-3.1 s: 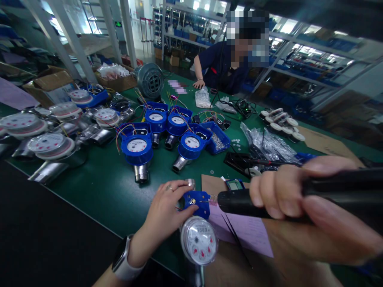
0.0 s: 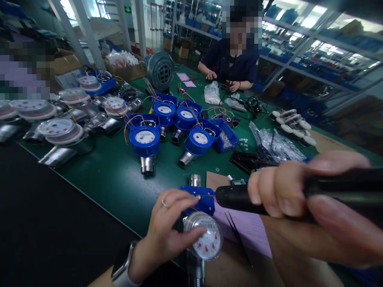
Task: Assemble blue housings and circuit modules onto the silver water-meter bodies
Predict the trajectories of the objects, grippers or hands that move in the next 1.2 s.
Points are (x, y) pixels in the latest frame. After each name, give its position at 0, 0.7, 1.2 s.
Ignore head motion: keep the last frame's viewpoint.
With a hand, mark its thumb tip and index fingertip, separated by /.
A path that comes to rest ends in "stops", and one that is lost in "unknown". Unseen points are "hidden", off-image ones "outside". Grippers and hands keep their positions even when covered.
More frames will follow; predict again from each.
black electric screwdriver: (311, 198) (273, 170) (271, 169)
left hand: (206, 229)/(200, 200) (214, 259)/(215, 236) (213, 260)/(214, 238)
right hand: (325, 194)/(328, 176) (216, 178)/(225, 166) (216, 176)/(224, 162)

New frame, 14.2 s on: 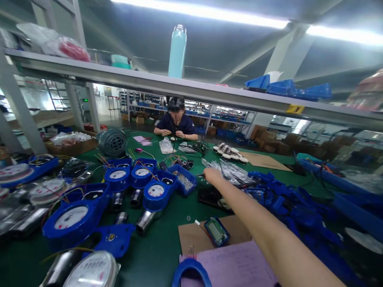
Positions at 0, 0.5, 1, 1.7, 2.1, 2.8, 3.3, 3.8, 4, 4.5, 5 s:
black tweezers: hidden hidden (306, 245) outside outside outside outside outside outside outside outside
small white plug: hidden hidden (275, 253) outside outside outside hidden hidden hidden hidden hidden
right hand: (201, 175)/(203, 172) (197, 168)/(198, 167) (279, 269)/(261, 243) outside outside outside outside outside outside outside outside

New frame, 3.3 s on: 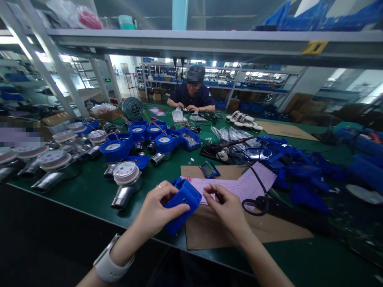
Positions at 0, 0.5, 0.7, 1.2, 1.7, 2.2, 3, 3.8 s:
black tweezers: (218, 197) (221, 190) (203, 194) (205, 193) (206, 197) (221, 199) (222, 201) (218, 215)
blue plastic meter housing: (181, 204) (181, 203) (181, 203) (188, 203) (189, 208) (193, 209) stops
left hand: (189, 204)/(183, 200) (191, 197)/(189, 192) (193, 201)/(190, 194) (197, 198)/(197, 192) (197, 203)/(195, 199) (200, 209)/(202, 204) (205, 216)/(207, 212) (205, 218)/(207, 207)
right hand: (204, 196)/(202, 194) (221, 189)/(206, 183) (208, 200)/(197, 190) (213, 199)/(203, 190) (217, 206)/(205, 194) (208, 203)/(204, 191) (215, 212)/(208, 193) (217, 218)/(218, 234)

